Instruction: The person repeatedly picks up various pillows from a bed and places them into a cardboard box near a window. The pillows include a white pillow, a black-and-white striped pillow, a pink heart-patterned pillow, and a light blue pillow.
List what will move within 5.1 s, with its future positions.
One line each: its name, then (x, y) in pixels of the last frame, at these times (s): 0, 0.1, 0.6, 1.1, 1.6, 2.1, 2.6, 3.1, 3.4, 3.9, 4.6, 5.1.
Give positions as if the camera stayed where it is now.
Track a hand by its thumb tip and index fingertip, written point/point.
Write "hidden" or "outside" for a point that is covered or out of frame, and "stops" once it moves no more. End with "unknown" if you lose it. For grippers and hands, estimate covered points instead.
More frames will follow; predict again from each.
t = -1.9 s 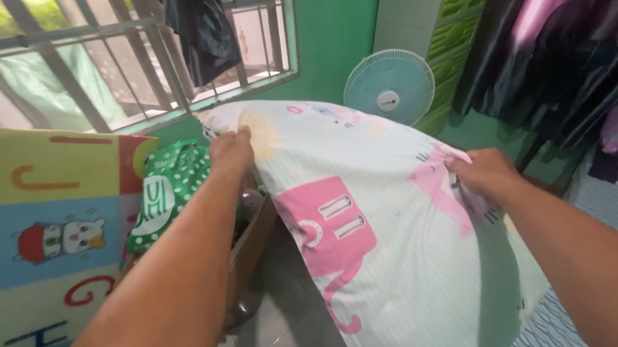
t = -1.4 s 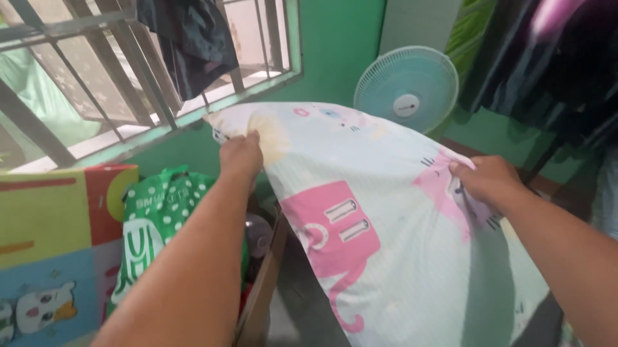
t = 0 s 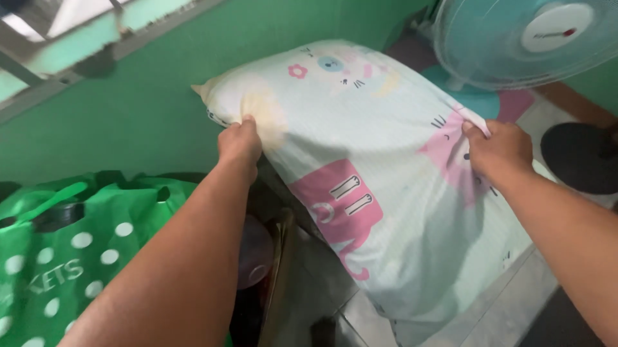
white pillow with pink cat print: (381, 173) (381, 175) (384, 198) (373, 200) (370, 206) (370, 206) (370, 206) (370, 206) (370, 206) (370, 206) (370, 206) hidden
left hand: (249, 116)/(252, 127) (255, 124)/(255, 134) (274, 170)/(274, 180) (292, 160)/(294, 174) (298, 139)/(297, 157) (334, 95)/(334, 122) (534, 72)/(462, 109) unknown
right hand: (465, 127)/(471, 135) (460, 129)/(464, 139) (448, 157)/(459, 159) (447, 169)/(459, 160) (477, 152)/(472, 164) outside/(574, 163) outside unknown

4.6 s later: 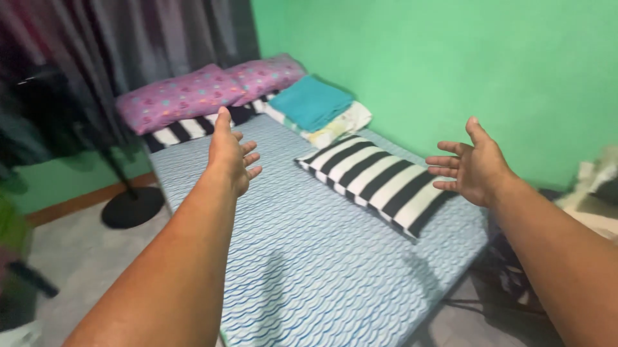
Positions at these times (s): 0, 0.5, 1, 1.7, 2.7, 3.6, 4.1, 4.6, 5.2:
black-and-white striped pillow: (379, 181) (379, 181) (379, 181) (379, 181) (379, 181) (381, 194) (383, 195) (377, 183) (328, 184)
left hand: (224, 109)/(237, 134) (321, 96)/(322, 121) (346, 97)/(345, 120) (347, 143)/(343, 160) (339, 181)/(326, 196) (341, 193)/(326, 211) (338, 190)/(330, 196) (326, 177)/(319, 182) (259, 182)/(246, 190)
right hand: (473, 119)/(438, 146) (532, 125)/(492, 150) (527, 123)/(496, 147) (454, 156)/(438, 174) (432, 168)/(424, 181) (404, 192)/(423, 194) (404, 188)/(421, 187) (394, 172)/(410, 170) (337, 149)/(349, 143)

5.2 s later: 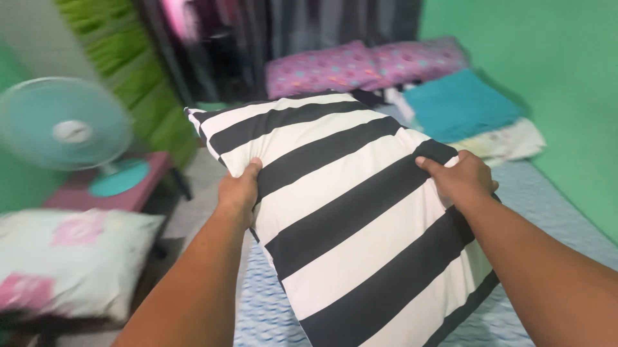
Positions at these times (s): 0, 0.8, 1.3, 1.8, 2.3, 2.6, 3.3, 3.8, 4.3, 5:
black-and-white striped pillow: (348, 207) (120, 224) (21, 254) outside (11, 232) (6, 237) (42, 236) (71, 236) (101, 235) (99, 244)
left hand: (257, 160)/(252, 164) outside outside outside outside outside outside outside outside outside
right hand: (418, 162)/(455, 161) (175, 148)/(215, 141) (62, 160)/(117, 148) (21, 154)/(75, 142) (28, 154)/(72, 147) (12, 158)/(55, 149) (32, 168)/(64, 157) (55, 176)/(81, 164) (85, 182)/(105, 176) (63, 193)/(79, 192)

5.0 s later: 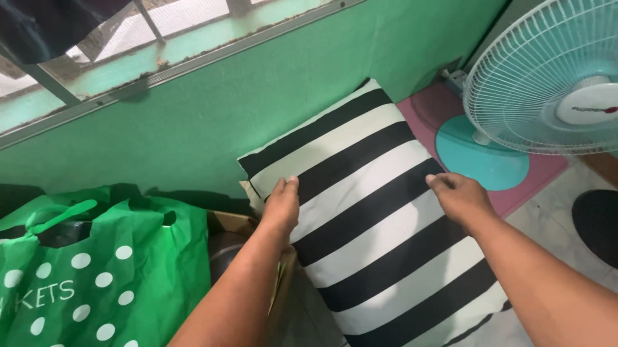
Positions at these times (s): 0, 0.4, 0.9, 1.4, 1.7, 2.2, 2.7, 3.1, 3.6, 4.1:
black-and-white striped pillow: (372, 220) (386, 229) (386, 229) (386, 229) (386, 229) (386, 229) hidden hidden hidden hidden
left hand: (293, 178)/(283, 179) (318, 165)/(303, 166) (392, 113)/(377, 122) outside/(576, 76) outside unknown
right hand: (428, 179)/(435, 179) (447, 174)/(450, 181) outside/(548, 173) outside unknown

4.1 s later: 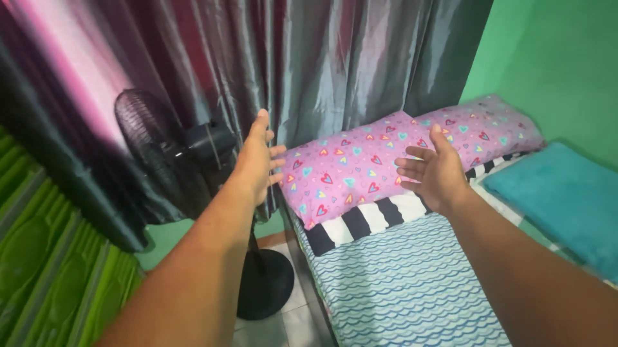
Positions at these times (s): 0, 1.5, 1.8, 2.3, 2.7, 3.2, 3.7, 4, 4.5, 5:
pink heart-patterned pillow: (352, 169) (352, 169) (352, 169) (352, 169) (352, 169) (359, 187) (360, 181) (379, 177) (442, 196) (547, 299)
left hand: (263, 113)/(269, 132) (312, 95)/(318, 112) (328, 109)/(332, 126) (342, 131)/(342, 144) (340, 148)/(330, 155) (349, 160)/(331, 164) (344, 153)/(333, 162) (363, 143)/(351, 153) (434, 152)/(421, 162) (555, 218)/(534, 227)
right hand: (438, 127)/(405, 149) (398, 119)/(389, 138) (406, 138)/(398, 157) (412, 165)/(406, 184) (400, 187)/(401, 207) (395, 186)/(388, 196) (402, 184)/(402, 197) (432, 180)/(433, 195) (524, 216)/(524, 234) outside

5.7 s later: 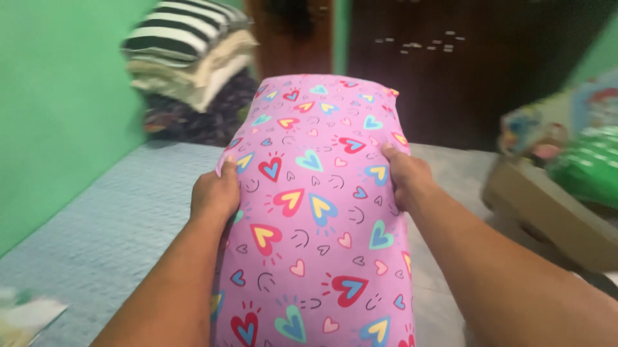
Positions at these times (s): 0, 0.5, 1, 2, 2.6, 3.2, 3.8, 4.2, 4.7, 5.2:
pink heart-patterned pillow: (311, 204) (436, 179) (561, 194) outside outside outside outside outside outside outside
left hand: (230, 159)/(228, 181) (367, 122)/(359, 141) (503, 110)/(484, 128) outside/(617, 171) outside/(595, 195) outside (614, 312)/(603, 324) (614, 342)/(581, 331) outside/(558, 270) (614, 174)/(565, 187)
right hand: (386, 144)/(385, 159) (539, 136)/(534, 150) outside outside outside outside outside outside outside outside

